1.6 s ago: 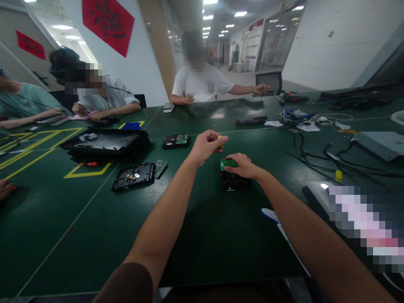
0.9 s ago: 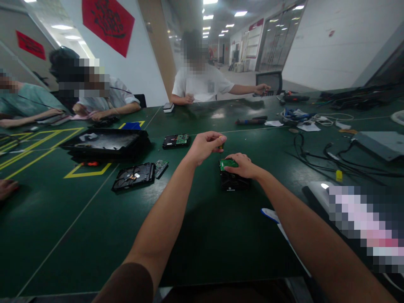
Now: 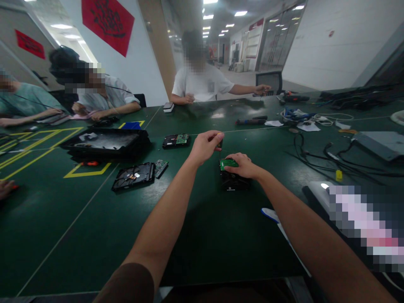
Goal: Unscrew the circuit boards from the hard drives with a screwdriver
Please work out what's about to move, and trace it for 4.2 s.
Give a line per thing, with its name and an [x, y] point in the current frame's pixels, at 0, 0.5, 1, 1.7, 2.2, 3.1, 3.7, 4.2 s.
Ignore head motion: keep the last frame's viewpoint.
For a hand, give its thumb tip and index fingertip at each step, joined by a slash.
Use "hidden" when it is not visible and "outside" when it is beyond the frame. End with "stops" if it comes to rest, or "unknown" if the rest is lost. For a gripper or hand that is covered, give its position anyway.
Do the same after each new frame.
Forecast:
left hand: [225, 134]/[225, 137] [232, 137]/[221, 138] [222, 126]/[225, 134] [224, 126]/[226, 136] [230, 133]/[223, 138] [228, 134]/[228, 138] [229, 141]/[228, 137] [226, 135]/[225, 131]

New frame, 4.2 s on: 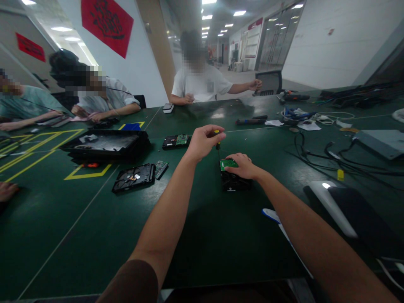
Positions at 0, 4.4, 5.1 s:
yellow and black screwdriver: [218, 144] [320, 193] [258, 173]
left hand: [226, 135]/[225, 132] [138, 189]/[126, 174] [163, 176]/[159, 165]
right hand: [225, 167]/[226, 159] [296, 190]/[289, 183] [247, 175]/[246, 171]

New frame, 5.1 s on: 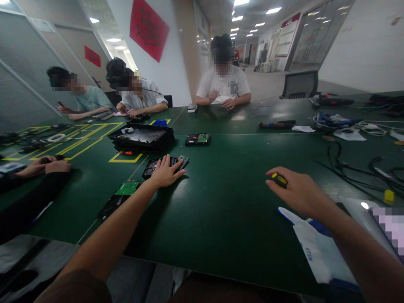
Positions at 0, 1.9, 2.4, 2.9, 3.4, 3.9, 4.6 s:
yellow and black screwdriver: [280, 180] [280, 186] [281, 187] stops
black hard drive: [113, 205] [137, 204] [135, 204] [134, 204] [133, 204] [134, 204] [139, 203]
black hard drive with white sticker: [159, 167] [234, 169] stops
green circuit board with chips: [183, 162] [257, 170] stops
left hand: [184, 170]/[181, 160] [148, 180]/[130, 174] unknown
right hand: [269, 180]/[267, 176] [264, 166]/[265, 164] stops

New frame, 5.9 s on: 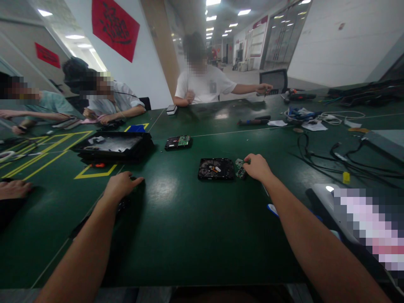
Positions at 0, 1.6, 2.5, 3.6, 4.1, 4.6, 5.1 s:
yellow and black screwdriver: [261, 182] [264, 181] hidden [247, 180] [254, 179] [247, 178] [248, 177]
green circuit board with chips: [240, 168] [243, 168] [245, 168] [227, 166] [230, 166] [225, 169] [225, 169]
right hand: [245, 163]/[245, 161] [246, 163]/[246, 160] [242, 168]/[250, 159] [230, 161]/[232, 161] [234, 164]/[233, 163] [227, 170]/[228, 161] [229, 172]/[229, 163]

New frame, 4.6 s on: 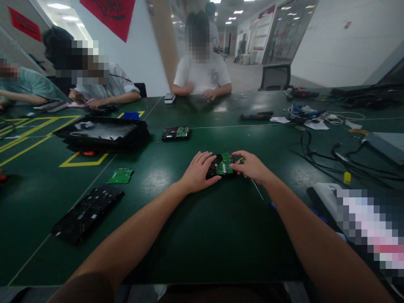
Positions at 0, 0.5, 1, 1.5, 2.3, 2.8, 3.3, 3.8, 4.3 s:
yellow and black screwdriver: [249, 174] [250, 173] hidden hidden hidden [244, 161] [245, 163] [249, 168] [252, 174]
left hand: [219, 178]/[218, 156] [219, 177]/[223, 173] [237, 175]/[231, 164] [237, 176]/[231, 168] [220, 179]/[225, 170] [219, 180]/[223, 168] [219, 179]/[222, 168] [219, 178]/[226, 169] [220, 178]/[226, 168]
right hand: [229, 165]/[230, 155] [230, 167]/[231, 158] [245, 156]/[241, 154] [236, 160]/[235, 160] [236, 159]/[235, 161] [238, 158]/[237, 159] [235, 160]/[233, 161] [232, 163]/[232, 164] [230, 162]/[232, 163]

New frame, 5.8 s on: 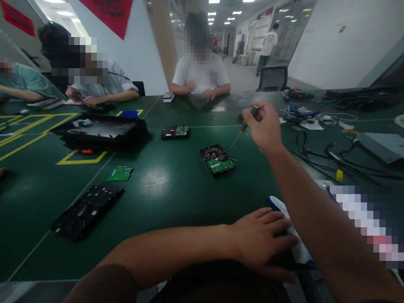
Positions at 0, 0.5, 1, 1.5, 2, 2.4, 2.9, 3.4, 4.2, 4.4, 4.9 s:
yellow and black screwdriver: [245, 126] [231, 128] [238, 142] [238, 144] [239, 144] [238, 145] [238, 144] [235, 144] [235, 143] [236, 144] [238, 141]
black hard drive with white sticker: [217, 161] [217, 161] [217, 161] [219, 159] [219, 159] [219, 159] [219, 159] [219, 159] [221, 155] stops
left hand: [290, 277]/[295, 235] [300, 288]/[307, 247] [255, 211]/[255, 195] [217, 177]/[221, 164] stops
right hand: [244, 109]/[250, 103] [226, 125]/[226, 117] [236, 136]/[235, 134] [237, 139]/[236, 137] [238, 139]/[236, 137] [236, 140]/[235, 138] [234, 138]/[232, 135] [233, 131]/[229, 138] [231, 130]/[230, 137] [231, 133]/[233, 137] [233, 130]/[233, 133]

